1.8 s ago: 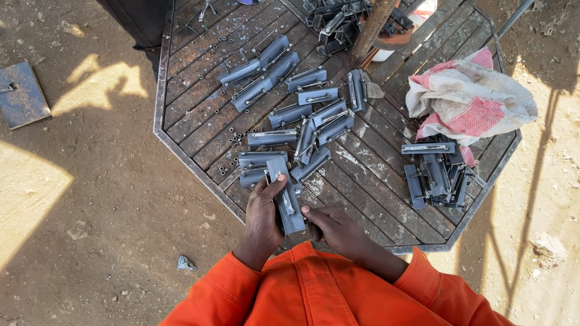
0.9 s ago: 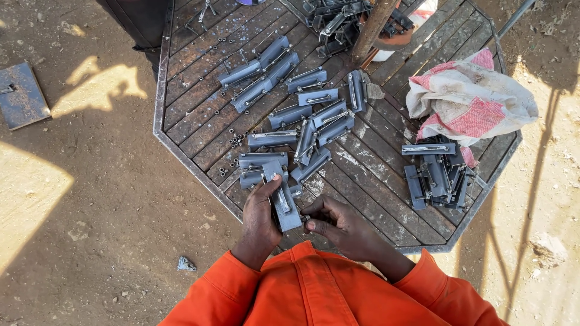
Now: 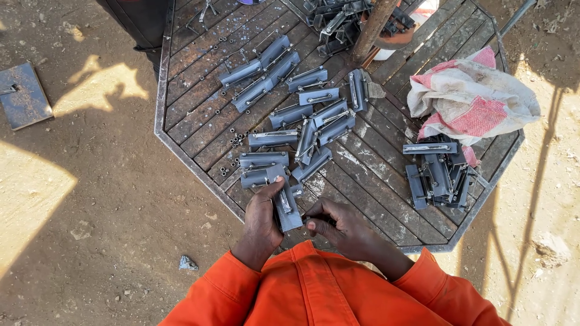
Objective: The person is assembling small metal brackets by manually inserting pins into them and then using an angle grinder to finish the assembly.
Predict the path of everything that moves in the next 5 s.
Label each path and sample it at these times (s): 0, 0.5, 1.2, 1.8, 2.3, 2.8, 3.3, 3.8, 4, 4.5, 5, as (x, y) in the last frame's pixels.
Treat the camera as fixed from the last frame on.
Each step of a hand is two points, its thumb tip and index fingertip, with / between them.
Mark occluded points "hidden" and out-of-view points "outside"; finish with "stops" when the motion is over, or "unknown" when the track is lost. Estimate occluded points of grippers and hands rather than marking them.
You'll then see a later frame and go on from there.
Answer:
gray angle bracket with bolts: (285, 198) (280, 195) (277, 198) (267, 197) (260, 201) (285, 209) (319, 216) (335, 214) (349, 197) (438, 171) (434, 171)
left hand: (286, 178)/(284, 186) (280, 177)/(276, 174) (277, 179)/(273, 175) (268, 178)/(264, 174) (256, 184)/(258, 178) (284, 192)/(281, 186) (338, 196)/(319, 171) (352, 197)/(334, 178) (375, 196)/(349, 167) (359, 208)/(356, 207) (279, 199)/(278, 203)
right hand: (308, 220)/(305, 219) (307, 221)/(303, 219) (302, 206)/(307, 232) (289, 213)/(289, 223) (279, 224)/(280, 233) (306, 226)/(315, 241) (334, 229)/(338, 248) (355, 222)/(358, 241) (356, 225)/(358, 217) (436, 173)/(429, 182) (425, 154)/(430, 158)

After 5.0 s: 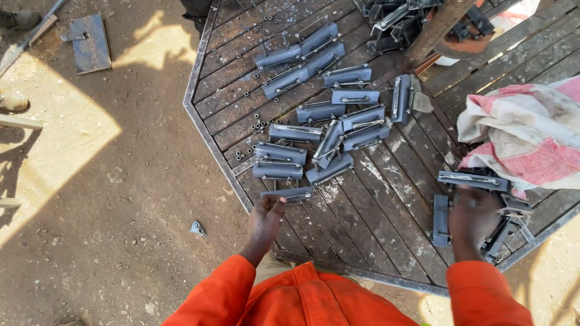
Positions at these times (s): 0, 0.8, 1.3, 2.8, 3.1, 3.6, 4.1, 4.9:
gray angle bracket with bolts: (295, 133) (276, 126) (279, 132) (198, 42) stops
gray angle bracket with bolts: (328, 143) (334, 128) hidden (339, 150) stops
gray angle bracket with bolts: (330, 169) (318, 169) (348, 170) stops
handful of small steel nuts: (259, 126) (259, 126) (259, 126) (262, 135) (260, 136) (263, 139) stops
left hand: (284, 198)/(283, 201) (264, 152)/(263, 147) (259, 167)/(258, 165) (250, 137)/(250, 127) (251, 140)/(253, 131) (256, 139)/(251, 122) (261, 150)/(262, 136) (262, 148)/(260, 135)
right hand: (463, 186)/(468, 192) (293, 140)/(296, 131) (306, 134)/(309, 134) (265, 118)/(263, 117) (263, 123)/(261, 126) (288, 136)/(285, 126) (270, 144)/(269, 131) (266, 145)/(268, 131)

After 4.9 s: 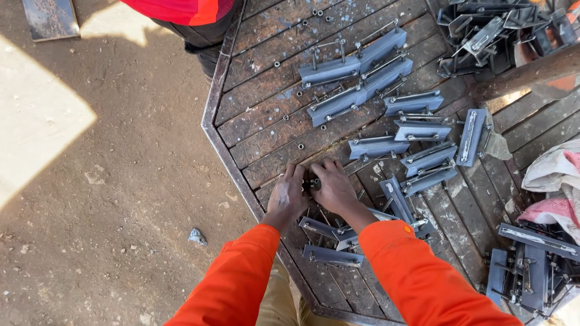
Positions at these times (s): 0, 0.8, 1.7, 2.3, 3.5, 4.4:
gray angle bracket with bolts: (379, 216) (379, 216) (379, 216) (379, 216) (424, 251) outside
handful of small steel nuts: (311, 183) (309, 184) (312, 180) (338, 205) (430, 289) outside
left hand: (306, 193)/(304, 178) (306, 194)/(303, 181) (303, 185)/(301, 177) (336, 201)/(344, 193) (365, 218)/(363, 213) (378, 312)/(376, 269)
right hand: (311, 190)/(313, 173) (316, 185)/(313, 173) (323, 174)/(319, 170) (328, 181)/(321, 184) (425, 273)/(412, 256) (427, 310)/(416, 291)

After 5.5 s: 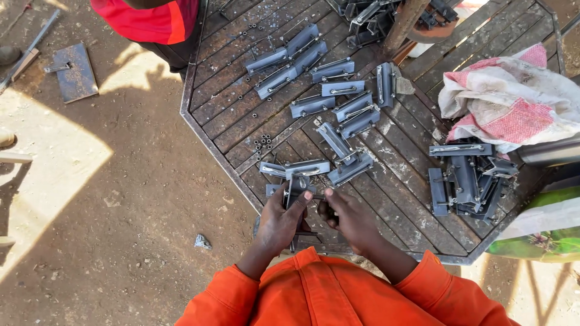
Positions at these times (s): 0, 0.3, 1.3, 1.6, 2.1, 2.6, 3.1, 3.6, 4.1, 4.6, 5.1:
gray angle bracket with bolts: (297, 206) (283, 204) (288, 193) (295, 192) (298, 190) (298, 189) (289, 181) (296, 183) (293, 183) (288, 186) (285, 181)
handful of small steel nuts: (330, 213) (329, 209) (326, 191) (331, 196) (329, 197) (327, 197) (331, 200) (329, 202) (331, 197) stops
left hand: (308, 191)/(304, 195) (290, 184)/(291, 191) (298, 171)/(302, 179) (307, 171)/(309, 179) (308, 168)/(312, 174) (311, 172)/(317, 168) (308, 192)/(294, 170) (316, 195)/(303, 170) (311, 194)/(300, 170) (306, 197)/(294, 169) (299, 198)/(291, 167)
right hand: (328, 190)/(326, 212) (314, 188)/(316, 204) (309, 187)/(312, 174) (339, 166)/(320, 196) (324, 173)/(324, 194) (338, 169)/(317, 200) (331, 188)/(321, 185) (329, 184)/(319, 188) (322, 198)/(318, 194) (324, 193)/(312, 200) (313, 195)/(309, 207)

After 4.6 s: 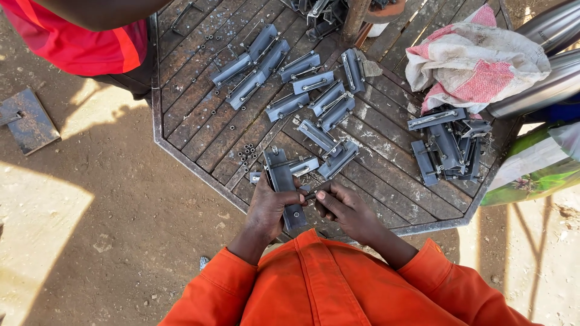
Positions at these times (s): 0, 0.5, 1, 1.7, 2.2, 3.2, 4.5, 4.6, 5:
left hand: (307, 198)/(289, 174) (300, 201)/(285, 171) (305, 197)/(292, 166) (305, 203)/(302, 178) (301, 204)/(301, 180) (301, 201)/(294, 175) (307, 196)/(292, 172) (306, 196)/(292, 173) (304, 194)/(294, 167)
right hand: (323, 191)/(313, 200) (313, 195)/(312, 208) (313, 193)/(312, 192) (309, 203)/(312, 200) (309, 204)/(311, 203) (311, 200)/(315, 199) (320, 187)/(318, 197) (319, 190)/(319, 198) (316, 184)/(313, 203)

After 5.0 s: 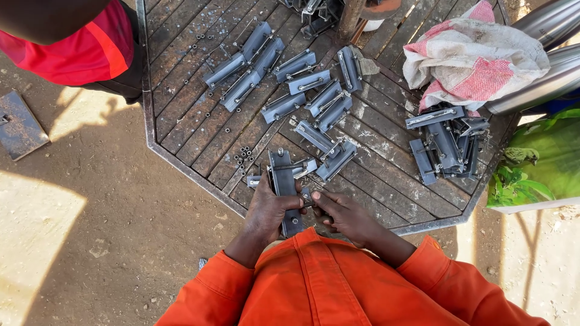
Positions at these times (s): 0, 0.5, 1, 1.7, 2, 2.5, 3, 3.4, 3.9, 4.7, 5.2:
gray angle bracket with bolts: (285, 192) (290, 193) (286, 188) (294, 192) (293, 196) (299, 204) (278, 187) (284, 190) (289, 198) (302, 205) (302, 205)
handful of small steel nuts: hidden hidden hidden hidden (334, 207) (336, 204) (337, 201) (340, 195) (334, 183) (333, 189) (332, 193)
left hand: (304, 202)/(292, 174) (308, 205)/(297, 176) (305, 200)/(293, 174) (315, 202)/(306, 177) (310, 204)/(306, 180) (316, 207)/(316, 189) (279, 168)/(281, 168) (264, 166)/(288, 176) (272, 170)/(273, 173) (288, 174)/(297, 175) (293, 173)/(300, 184)
right hand: (315, 191)/(313, 211) (319, 188)/(324, 218) (318, 191)/(316, 209) (322, 190)/(327, 217) (315, 207)/(320, 201) (316, 217)/(322, 207) (333, 191)/(327, 188) (334, 183)/(324, 178) (330, 181)/(321, 169) (325, 178)/(321, 167) (328, 168)/(325, 183)

